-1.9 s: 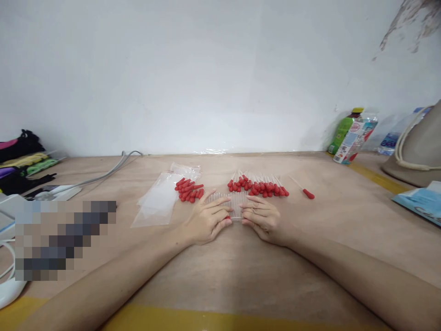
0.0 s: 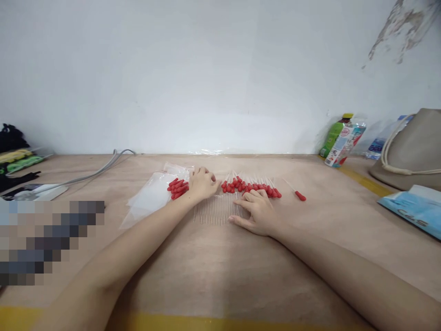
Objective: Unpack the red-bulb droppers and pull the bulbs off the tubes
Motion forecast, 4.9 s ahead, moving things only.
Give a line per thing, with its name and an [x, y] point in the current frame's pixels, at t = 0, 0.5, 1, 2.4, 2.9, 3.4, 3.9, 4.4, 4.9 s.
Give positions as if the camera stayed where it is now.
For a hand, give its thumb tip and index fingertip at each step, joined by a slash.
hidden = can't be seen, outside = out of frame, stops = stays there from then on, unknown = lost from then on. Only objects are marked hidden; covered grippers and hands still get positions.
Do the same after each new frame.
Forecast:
red rubber bulb: hidden [223, 188] [214, 200] [224, 217] [205, 209] [181, 177] [173, 179] [172, 181] hidden
clear dropper tube: hidden [227, 179] [231, 193] [234, 218] [247, 208] [242, 195] [238, 202] [238, 205] hidden
left hand: [221, 180]/[215, 182] [225, 180]/[220, 186] [213, 200]/[209, 201] [225, 219]/[228, 221] [210, 211]/[214, 213] [184, 178]/[184, 179] [182, 182]/[180, 182] [183, 178]/[182, 186] [220, 183]/[217, 185]
right hand: [230, 219]/[233, 205] [231, 215]/[235, 205] [237, 207]/[240, 181] [235, 221]/[230, 219] [247, 213]/[242, 211] [249, 200]/[245, 198] [237, 211]/[238, 204] [238, 208]/[238, 201] [246, 199]/[244, 203]

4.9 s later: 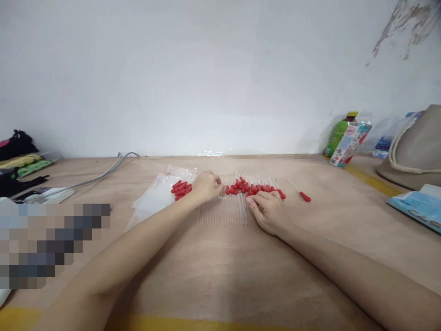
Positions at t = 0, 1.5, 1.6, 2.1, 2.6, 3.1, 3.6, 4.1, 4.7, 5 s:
red rubber bulb: [227, 190] [217, 204] [220, 210] [225, 216] [226, 221] [223, 224] [205, 211] [186, 176] [182, 185] [183, 188]
clear dropper tube: hidden [233, 205] [235, 212] [236, 218] [237, 221] [236, 225] [250, 204] [242, 200] [239, 209] [239, 209]
left hand: [223, 185]/[220, 186] [219, 206]/[218, 207] [223, 210]/[221, 211] [229, 217]/[231, 214] [229, 222]/[231, 223] [226, 225]/[228, 227] [208, 210]/[211, 210] [186, 180]/[188, 172] [195, 186]/[191, 188] [195, 188]/[190, 189]
right hand: [250, 200]/[248, 205] [243, 212]/[238, 199] [241, 215]/[237, 207] [237, 221]/[232, 212] [239, 224]/[234, 223] [241, 226]/[235, 226] [253, 206]/[249, 203] [241, 202]/[238, 201] [229, 225]/[229, 207] [234, 213]/[233, 203]

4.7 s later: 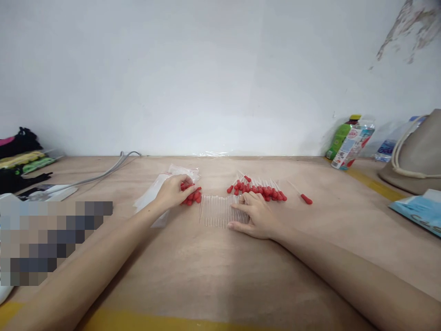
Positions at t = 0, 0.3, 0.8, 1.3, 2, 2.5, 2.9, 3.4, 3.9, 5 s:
red rubber bulb: [230, 189] [230, 189] [230, 189] [224, 183] [226, 206] [226, 213] [226, 217] [213, 212] [185, 173] hidden
clear dropper tube: hidden hidden [235, 179] [235, 182] [240, 206] [236, 212] [237, 217] [250, 209] [243, 198] [239, 209]
left hand: [197, 186]/[192, 187] [197, 188]/[192, 189] [229, 190]/[226, 187] [224, 186]/[224, 181] [218, 210]/[224, 209] [229, 214]/[232, 211] [230, 216]/[233, 217] [219, 214]/[223, 214] [187, 177]/[189, 171] [222, 190]/[219, 188]
right hand: [230, 226]/[231, 208] [236, 214]/[235, 204] [252, 200]/[249, 202] [252, 200]/[249, 201] [243, 209]/[238, 198] [241, 214]/[235, 210] [240, 218]/[235, 217] [251, 214]/[244, 213] [246, 200]/[240, 199] [232, 221]/[231, 206]

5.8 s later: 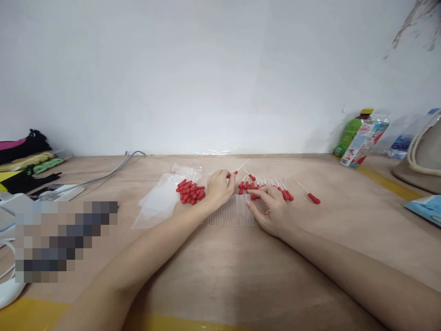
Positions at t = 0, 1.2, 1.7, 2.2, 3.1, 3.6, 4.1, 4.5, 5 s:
red rubber bulb: [234, 174] [232, 215] [233, 219] [209, 208] [180, 182] [187, 186] hidden hidden hidden
clear dropper tube: [243, 165] [242, 216] [244, 220] [263, 206] [244, 206] [247, 206] hidden hidden hidden
red rubber bulb: hidden hidden hidden hidden hidden hidden [242, 187] [232, 186] [224, 209]
clear dropper tube: hidden hidden hidden hidden hidden hidden hidden [242, 179] [239, 209]
left hand: [234, 175]/[232, 180] [235, 217]/[238, 217] [234, 221]/[238, 222] [217, 211]/[223, 212] [191, 181]/[187, 181] [197, 181]/[195, 182] [247, 184]/[237, 189] [234, 186]/[229, 191] [222, 211]/[220, 209]
right hand: [250, 202]/[248, 192] [245, 219]/[239, 218] [247, 223]/[240, 223] [261, 212]/[254, 210] [238, 214]/[238, 207] [246, 204]/[244, 199] [257, 198]/[254, 198] [258, 197]/[254, 193] [244, 217]/[238, 203]

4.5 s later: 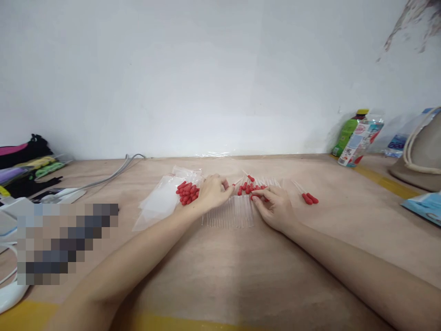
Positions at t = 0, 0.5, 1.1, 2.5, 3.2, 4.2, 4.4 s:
red rubber bulb: [231, 187] [223, 210] [227, 215] [206, 193] [183, 186] hidden hidden
clear dropper tube: [240, 180] [238, 209] [238, 216] [250, 199] [238, 206] hidden hidden
left hand: [233, 187]/[228, 192] [221, 212]/[220, 210] [230, 218]/[233, 215] [204, 197]/[210, 192] [194, 186]/[191, 184] [225, 191]/[224, 190] [250, 180]/[242, 183]
right hand: [257, 197]/[252, 194] [243, 218]/[238, 204] [239, 219]/[234, 214] [256, 202]/[251, 198] [234, 204]/[231, 205] [254, 204]/[253, 205] [257, 203]/[258, 211]

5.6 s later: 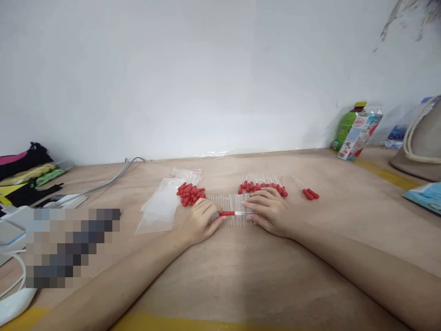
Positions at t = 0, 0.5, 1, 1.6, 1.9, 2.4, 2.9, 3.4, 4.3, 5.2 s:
red rubber bulb: [227, 213] [232, 216] [231, 219] [227, 223] [209, 202] [185, 184] [183, 183] [179, 182] hidden hidden
clear dropper tube: [244, 213] [243, 217] [242, 220] [241, 223] [252, 204] [258, 201] [256, 206] [252, 210] hidden hidden
clear dropper with red bulb: hidden hidden hidden hidden hidden hidden hidden hidden [234, 188] [232, 207]
left hand: [223, 216]/[222, 215] [234, 219]/[237, 215] [233, 221]/[235, 221] [229, 224]/[230, 224] [210, 205]/[213, 203] [187, 187]/[189, 180] [185, 187]/[182, 183] [180, 184]/[179, 183] [236, 188]/[232, 189] [217, 208]/[218, 205]
right hand: [249, 217]/[242, 207] [244, 220]/[237, 213] [246, 222]/[239, 221] [251, 225]/[244, 223] [257, 206]/[252, 204] [266, 205]/[258, 203] [259, 205]/[255, 202] [255, 214]/[252, 207] [266, 200]/[258, 196] [254, 211]/[253, 185]

